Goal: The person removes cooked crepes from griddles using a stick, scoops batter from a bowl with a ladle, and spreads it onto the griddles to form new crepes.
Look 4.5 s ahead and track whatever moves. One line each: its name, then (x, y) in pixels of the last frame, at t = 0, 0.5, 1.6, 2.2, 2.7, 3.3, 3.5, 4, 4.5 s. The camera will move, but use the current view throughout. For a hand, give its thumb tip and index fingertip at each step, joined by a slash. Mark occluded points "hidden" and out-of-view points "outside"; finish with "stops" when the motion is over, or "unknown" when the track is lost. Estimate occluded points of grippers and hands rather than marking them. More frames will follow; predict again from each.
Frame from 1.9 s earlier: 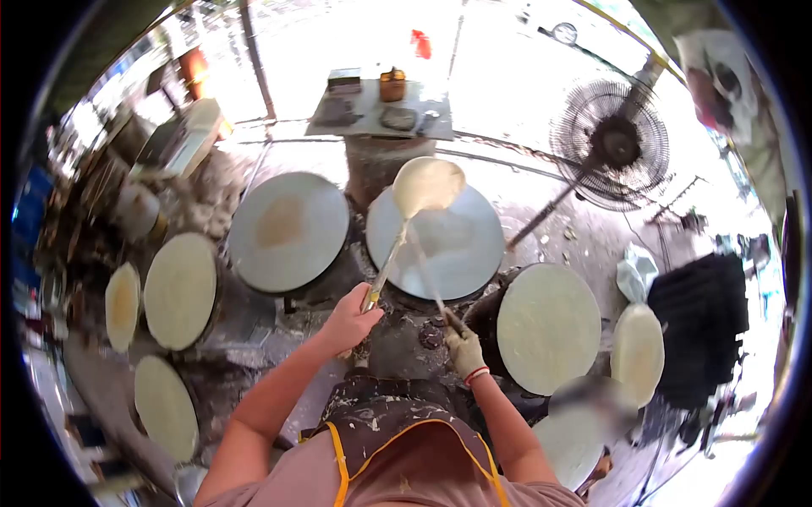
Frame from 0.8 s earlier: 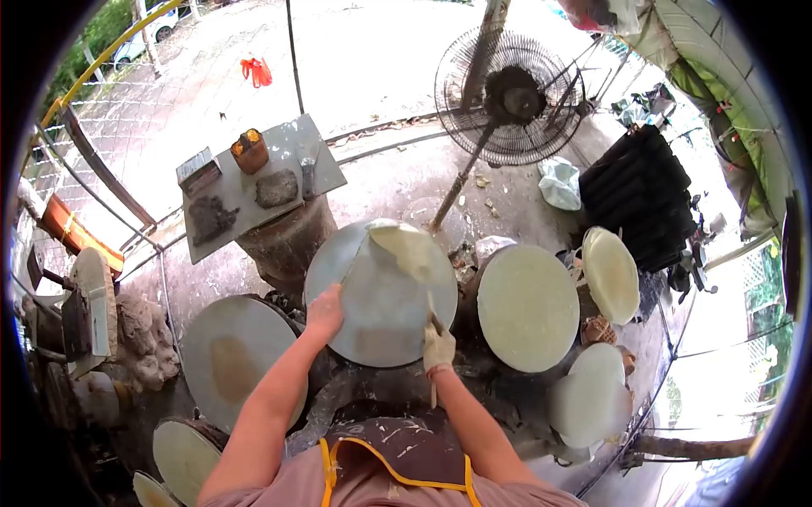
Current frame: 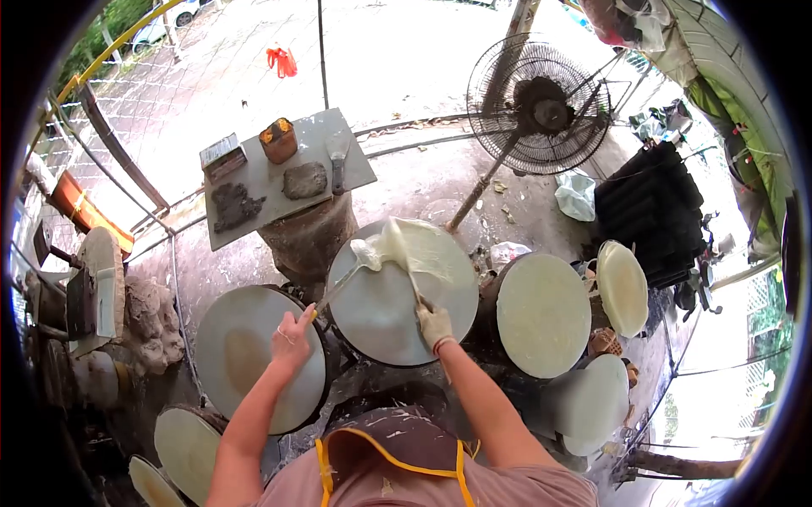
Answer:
long-handled metal ladle: (346, 278) (328, 269) (349, 344) (387, 373) (385, 385) (256, 431) (254, 449) (323, 461) (430, 439)
long flat spreading stick: (415, 286) (419, 282) (461, 299) (433, 316) (451, 354) (359, 387) (398, 384) (408, 391) (468, 341)
left hand: (298, 333)/(311, 308) (319, 352)/(312, 336) (381, 410)/(368, 405) (410, 442)/(396, 432) (388, 453)/(377, 442) (295, 490)/(292, 480) (293, 503)/(291, 494) outside/(354, 498) (452, 489)/(450, 479)
right hand: (423, 310)/(421, 305) (444, 303)/(440, 300) (462, 296)/(458, 298) (455, 312)/(447, 312) (469, 369)/(463, 366) (362, 408)/(365, 402) (390, 399)/(389, 399) (426, 411)/(428, 408) (476, 367)/(476, 363)

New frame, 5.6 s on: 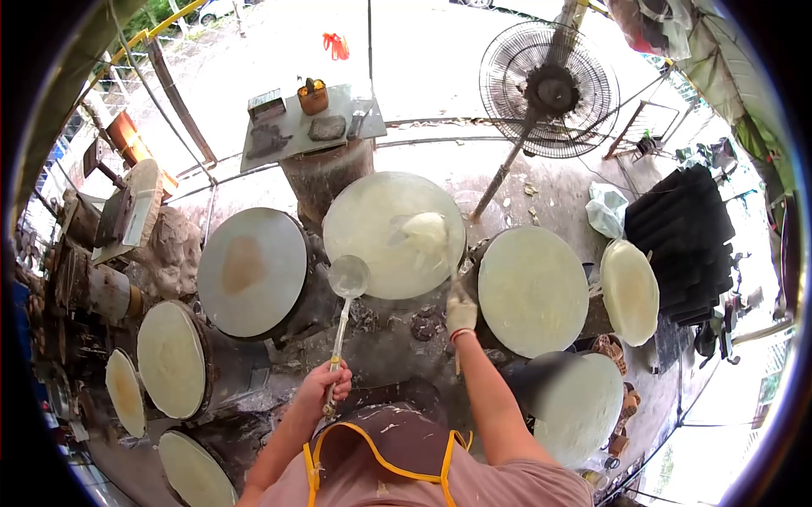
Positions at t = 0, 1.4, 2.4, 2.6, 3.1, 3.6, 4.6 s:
long-handled metal ladle: (344, 317) (346, 289) (236, 237) (217, 242) (201, 253) (183, 275) (145, 331)
long flat spreading stick: (454, 279) (426, 295) (284, 265) (278, 263) (251, 263) (257, 253) (234, 240)
left hand: (341, 369)/(343, 366) (352, 337)/(352, 335) (234, 283)/(230, 276) (213, 288)/(210, 278) (196, 301)/(191, 279) (176, 323)/(175, 304) (178, 363)/(175, 358)
right hand: (450, 289)/(449, 282) (432, 306)/(429, 299) (288, 285)/(293, 276) (275, 279)/(281, 274) (256, 276)/(263, 277) (254, 269)/(258, 265) (241, 248)/(244, 253)

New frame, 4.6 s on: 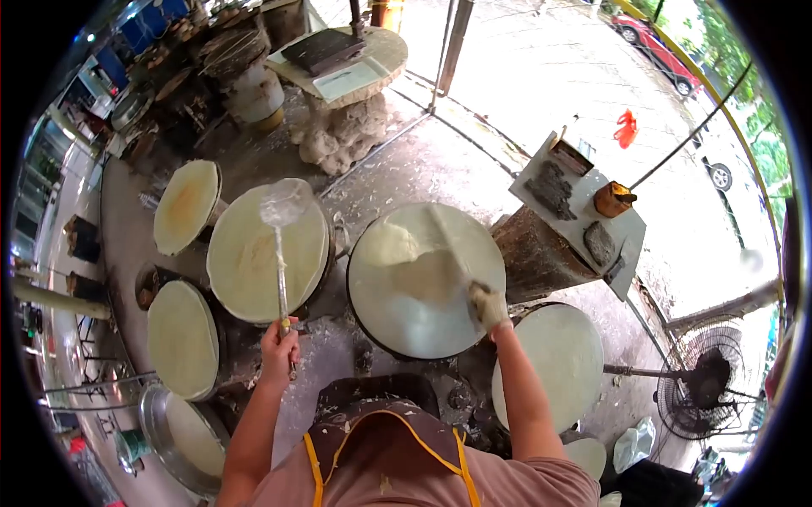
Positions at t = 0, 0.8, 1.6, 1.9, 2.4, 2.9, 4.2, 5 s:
long-handled metal ladle: (280, 253) (270, 344) (237, 353) (210, 358) (227, 372) (293, 399) (316, 376) (330, 372)
long flat spreading stick: (462, 269) (480, 286) (378, 365) (354, 363) (365, 372) (440, 380) (458, 322) (451, 328)
left hand: (295, 331)/(294, 319) (298, 398)/(299, 392) (241, 406)/(247, 395) (213, 409)/(217, 402) (224, 419)/(227, 414) (291, 444)/(294, 439) (306, 427)/(310, 421) (318, 423)/(321, 415)
right hand: (463, 289)/(457, 289) (481, 302)/(474, 301) (376, 390)/(376, 379) (333, 378)/(340, 374) (358, 387)/(359, 384) (429, 405)/(427, 401) (458, 346)/(460, 338) (458, 349)/(460, 341)

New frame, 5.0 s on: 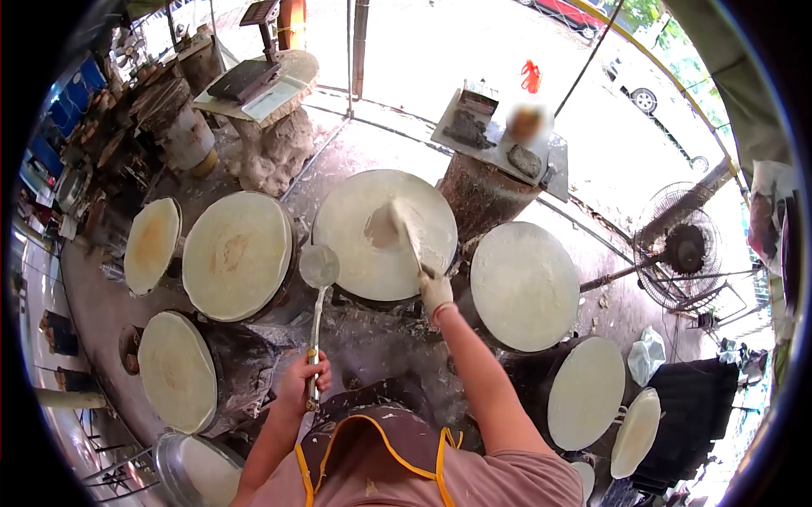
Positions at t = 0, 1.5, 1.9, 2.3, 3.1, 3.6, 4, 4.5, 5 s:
long-handled metal ladle: (318, 307) (361, 281) (329, 313) (323, 256) (314, 272) (232, 379) (166, 448) (153, 470) (152, 444)
long flat spreading stick: (416, 256) (439, 278) (446, 268) (390, 272) (381, 278) (353, 317) (180, 323) (141, 323) (191, 243)
large round cooked crepe: (178, 371) (178, 371) (178, 371) (178, 371) (178, 371) (178, 371) (178, 371) (169, 379) (180, 312)
left hand: (322, 364)/(322, 357) (371, 335)/(372, 332) (345, 348)/(346, 354) (347, 280)/(346, 286) (332, 299)/(334, 302) (251, 417)/(255, 415) (188, 466)/(189, 467) (169, 482)/(168, 480) (166, 458)/(167, 456)
right hand: (429, 271)/(429, 267) (438, 296)/(434, 292) (442, 283)/(439, 280) (404, 287)/(398, 283) (390, 288)/(385, 284) (353, 336)/(352, 328) (189, 339)/(199, 333) (158, 345)/(163, 340) (192, 272)/(196, 274)

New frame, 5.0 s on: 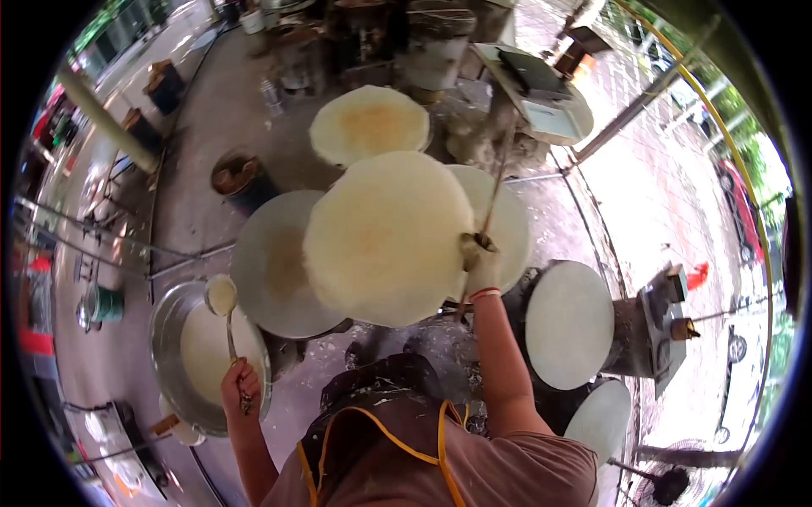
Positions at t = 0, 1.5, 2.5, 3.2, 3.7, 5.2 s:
long-handled metal ladle: (230, 332) (206, 351) (198, 383) (222, 421) (169, 387) (322, 349)
long flat spreading stick: (490, 215) (477, 106) (326, 156) (243, 396) (196, 364) (402, 339)
large round cooked crepe: (387, 237) (412, 156) (370, 126) stops
large round cooked crepe: (502, 228) (400, 163) hidden hidden hidden hidden
left hand: (239, 360)/(243, 360) (220, 370)/(222, 375) (210, 398)/(216, 399) (241, 437)/(243, 441) (188, 410)/(190, 412) (321, 373)/(310, 384)
right hand: (464, 237)/(464, 241) (460, 122)/(455, 125) (340, 172)/(341, 157) (251, 394)/(259, 388) (201, 367)/(206, 367) (433, 371)/(426, 349)

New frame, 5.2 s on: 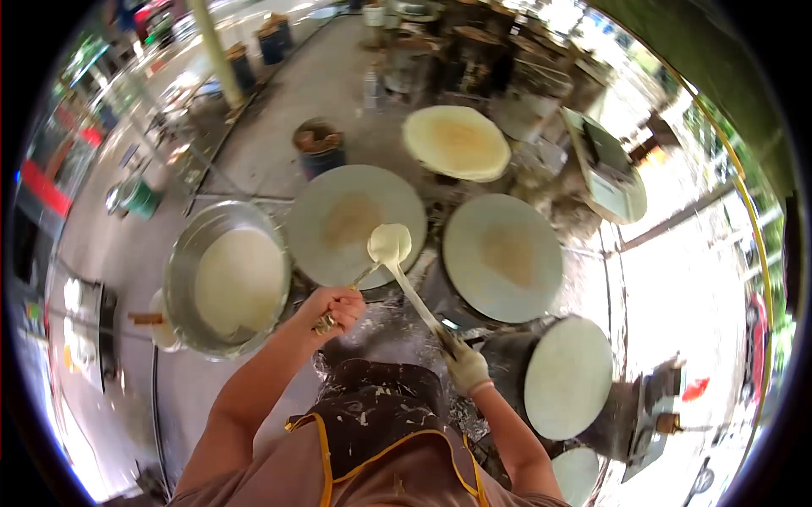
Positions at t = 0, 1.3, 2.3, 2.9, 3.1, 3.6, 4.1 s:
long-handled metal ladle: (369, 271) (524, 213) (475, 198) (461, 208) (445, 195) (430, 215) (448, 282)
long flat spreading stick: (426, 314) (534, 268) (518, 241) (521, 242) (541, 260) (523, 251) (509, 267)
left hand: (357, 293)/(342, 298) (486, 224)/(490, 220) (416, 203)/(441, 194) (415, 246)/(422, 231) (423, 253)/(421, 246) (423, 270)/(417, 264) (414, 336)/(412, 318)
right hand: (442, 353)/(443, 331) (526, 286)/(528, 283) (522, 263)/(518, 260) (528, 263)/(521, 264) (543, 269)/(539, 267) (531, 265)/(528, 270) (535, 282)/(529, 281)

